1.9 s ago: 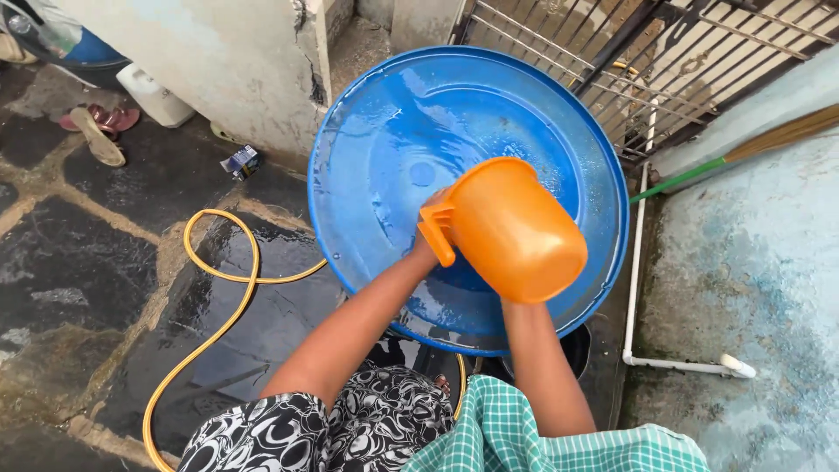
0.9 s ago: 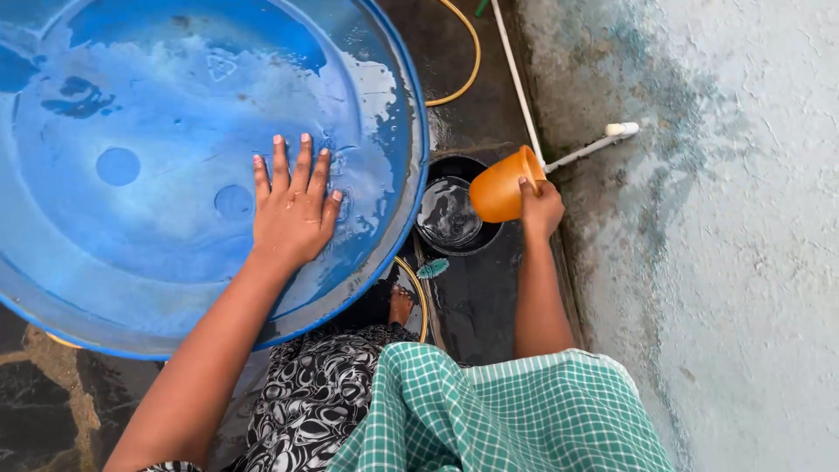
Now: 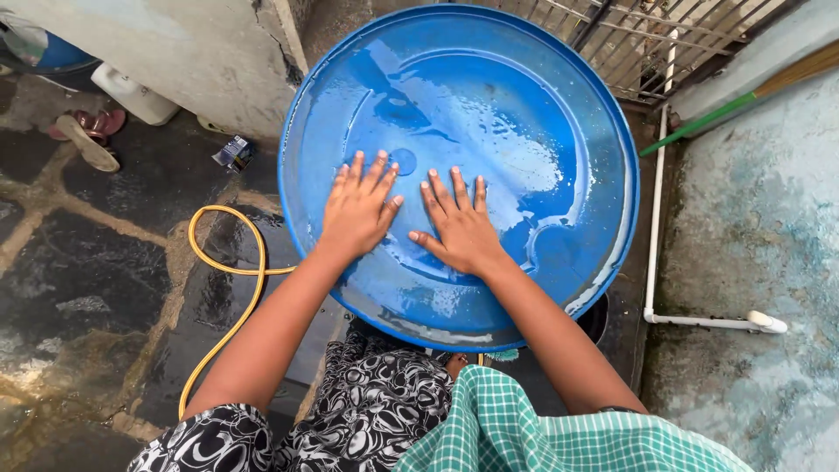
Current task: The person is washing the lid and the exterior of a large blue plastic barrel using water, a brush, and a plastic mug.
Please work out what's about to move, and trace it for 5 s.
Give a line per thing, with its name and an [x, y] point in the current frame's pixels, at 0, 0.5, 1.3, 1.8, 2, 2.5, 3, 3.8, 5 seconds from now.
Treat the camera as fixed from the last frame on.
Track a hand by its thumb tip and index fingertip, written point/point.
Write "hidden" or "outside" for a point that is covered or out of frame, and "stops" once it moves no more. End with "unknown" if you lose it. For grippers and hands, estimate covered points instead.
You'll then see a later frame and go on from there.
left hand: [400, 200]/[393, 165] [475, 208]/[449, 162] [455, 210]/[446, 172] [509, 185]/[472, 152] [552, 197]/[521, 159] [575, 232]/[574, 192] [577, 235]/[572, 195] [558, 259]/[565, 226] [365, 317]/[379, 251]
right hand: [412, 236]/[427, 182] [497, 221]/[532, 191] [445, 234]/[458, 191] [504, 213]/[509, 175] [539, 215]/[553, 180] [575, 218]/[613, 204] [566, 145]/[598, 127] [556, 267]/[601, 267] [426, 321]/[421, 275]

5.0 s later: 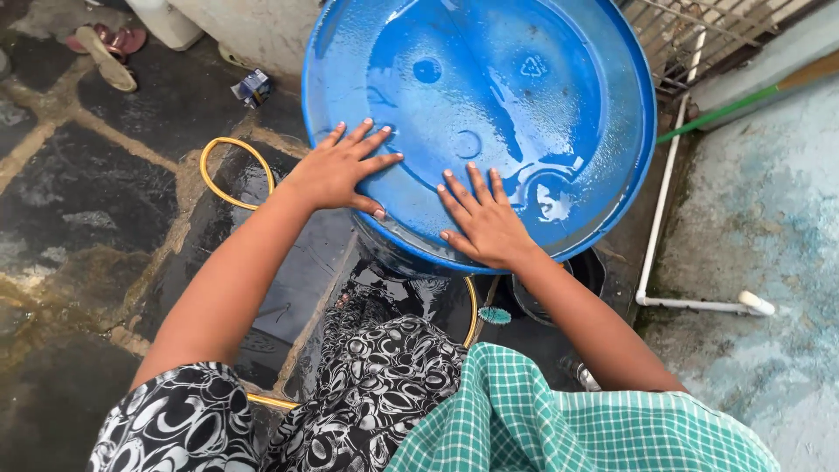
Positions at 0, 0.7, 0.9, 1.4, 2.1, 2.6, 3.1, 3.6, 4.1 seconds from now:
large blue plastic barrel: [477, 128] [477, 128] [477, 128] [477, 128] [477, 128] [477, 128] [477, 128] [477, 128] [468, 91]
left hand: [380, 220]/[402, 154] [396, 125]/[356, 103] [398, 128]/[352, 106] [404, 92]/[362, 54] [440, 54]/[415, 6] [413, 120]/[394, 73] [465, 142]/[437, 89] [532, 259]/[535, 192] [500, 252]/[539, 235]
right hand: [442, 231]/[442, 185] [413, 241]/[408, 189] [403, 225]/[402, 170] [389, 218]/[395, 153] [407, 148]/[423, 107] [431, 37]/[458, 11] [508, 126]/[535, 100] [595, 181]/[632, 176] [627, 128]/[625, 121]

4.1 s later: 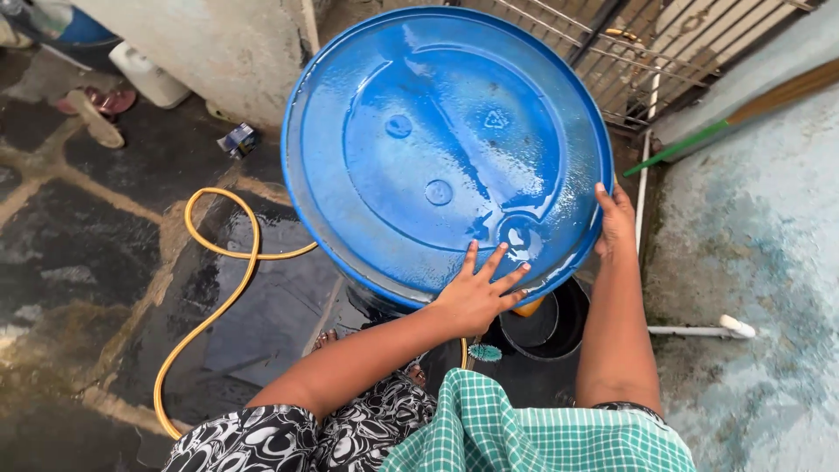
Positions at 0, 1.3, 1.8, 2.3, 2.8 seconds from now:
large blue plastic barrel: [446, 161] [414, 220] [386, 230] [330, 227] [304, 208]
left hand: [487, 311]/[523, 293] [488, 288]/[484, 251] [440, 287]/[430, 255] [363, 266]/[342, 242] [332, 260]/[306, 250]
right hand: [598, 185]/[596, 177] [488, 219]/[523, 166] [434, 262]/[444, 225] [359, 257]/[349, 225] [326, 262]/[307, 236]

